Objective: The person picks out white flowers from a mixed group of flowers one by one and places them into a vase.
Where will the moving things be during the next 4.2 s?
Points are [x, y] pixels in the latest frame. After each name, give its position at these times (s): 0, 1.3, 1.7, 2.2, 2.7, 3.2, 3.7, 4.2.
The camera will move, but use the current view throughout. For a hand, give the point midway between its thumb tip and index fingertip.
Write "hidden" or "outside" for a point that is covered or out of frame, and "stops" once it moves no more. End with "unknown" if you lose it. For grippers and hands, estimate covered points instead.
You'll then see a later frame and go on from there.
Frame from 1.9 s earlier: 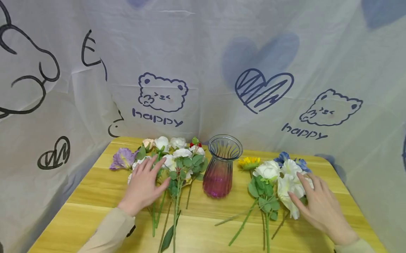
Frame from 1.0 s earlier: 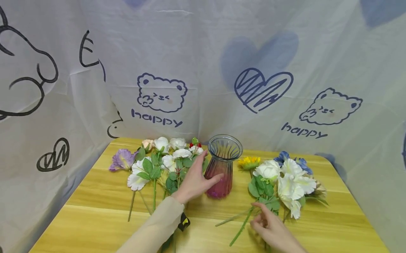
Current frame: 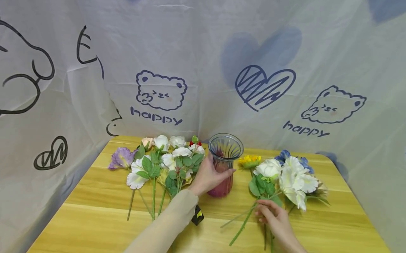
white iris flower: [291, 185] [289, 192] [288, 195] [288, 195] [288, 195] [288, 196] [291, 188] [293, 167]
right hand: [254, 199] [251, 203] [249, 208] [252, 207] [247, 194] [249, 200] [257, 187] [264, 188]

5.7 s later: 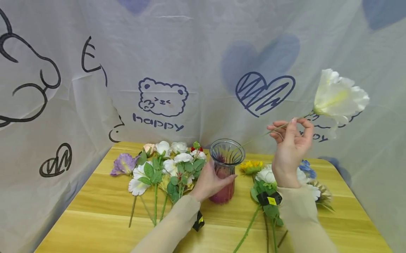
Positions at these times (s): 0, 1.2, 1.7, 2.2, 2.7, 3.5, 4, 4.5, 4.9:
white iris flower: [333, 100] [237, 134] stops
single white rose with leafy stem: [267, 185] [267, 185] [267, 185] [267, 185] [267, 185] [267, 185] [267, 185] [267, 185] [269, 193]
right hand: [287, 120] [238, 146] [244, 152] [246, 164] [257, 173] [278, 183] [266, 203] [261, 226] [262, 230]

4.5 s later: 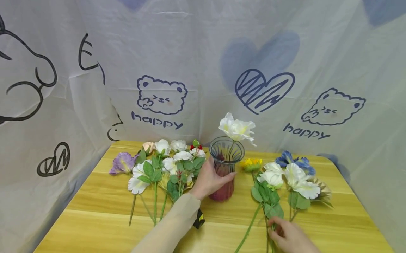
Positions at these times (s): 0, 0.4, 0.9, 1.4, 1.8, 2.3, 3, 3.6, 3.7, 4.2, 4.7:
single white rose with leafy stem: [270, 191] [270, 191] [269, 187] [268, 185] [264, 180] [259, 168] [290, 130] [342, 105] [346, 104] [299, 105] [297, 117]
right hand: [261, 224] [261, 228] [266, 215] [260, 212] [258, 209] [252, 200] [266, 162] [278, 136] [276, 134] [254, 140] [251, 145]

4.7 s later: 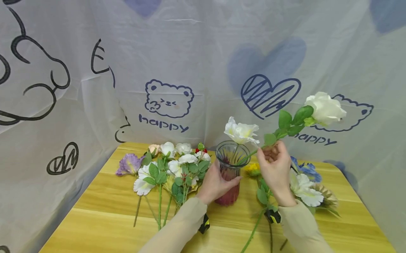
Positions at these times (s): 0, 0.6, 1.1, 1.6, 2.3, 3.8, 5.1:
single white rose with leafy stem: [303, 122] [291, 130] [277, 124] [263, 126] [248, 145] stops
left hand: [232, 164] [232, 164] [232, 163] [231, 164] [232, 164] [194, 185] [188, 211]
right hand: [257, 149] [251, 152] [249, 156] [244, 154] [251, 159] [252, 168] [225, 164]

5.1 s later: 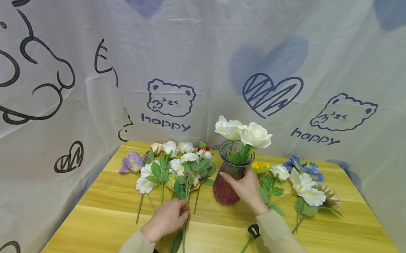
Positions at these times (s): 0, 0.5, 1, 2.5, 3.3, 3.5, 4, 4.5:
white rose spray with two blooms and a bud: [189, 175] [189, 174] [190, 175] [188, 174] [190, 171] [190, 167] [187, 158] [189, 153]
left hand: [190, 209] [189, 207] [184, 209] [187, 204] [188, 198] [188, 196] [184, 194] [183, 190]

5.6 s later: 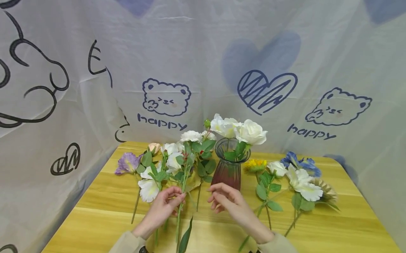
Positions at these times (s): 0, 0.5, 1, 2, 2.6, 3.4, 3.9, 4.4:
white rose spray with two blooms and a bud: [190, 156] [189, 157] [190, 157] [180, 146] [190, 156] [187, 145] [180, 117] [192, 101]
left hand: [185, 192] [185, 193] [184, 194] [174, 189] [182, 199] [187, 187] [184, 161] [196, 143]
right hand: [209, 187] [192, 197] [196, 194] [198, 211] [200, 209] [203, 208] [215, 192] [238, 165]

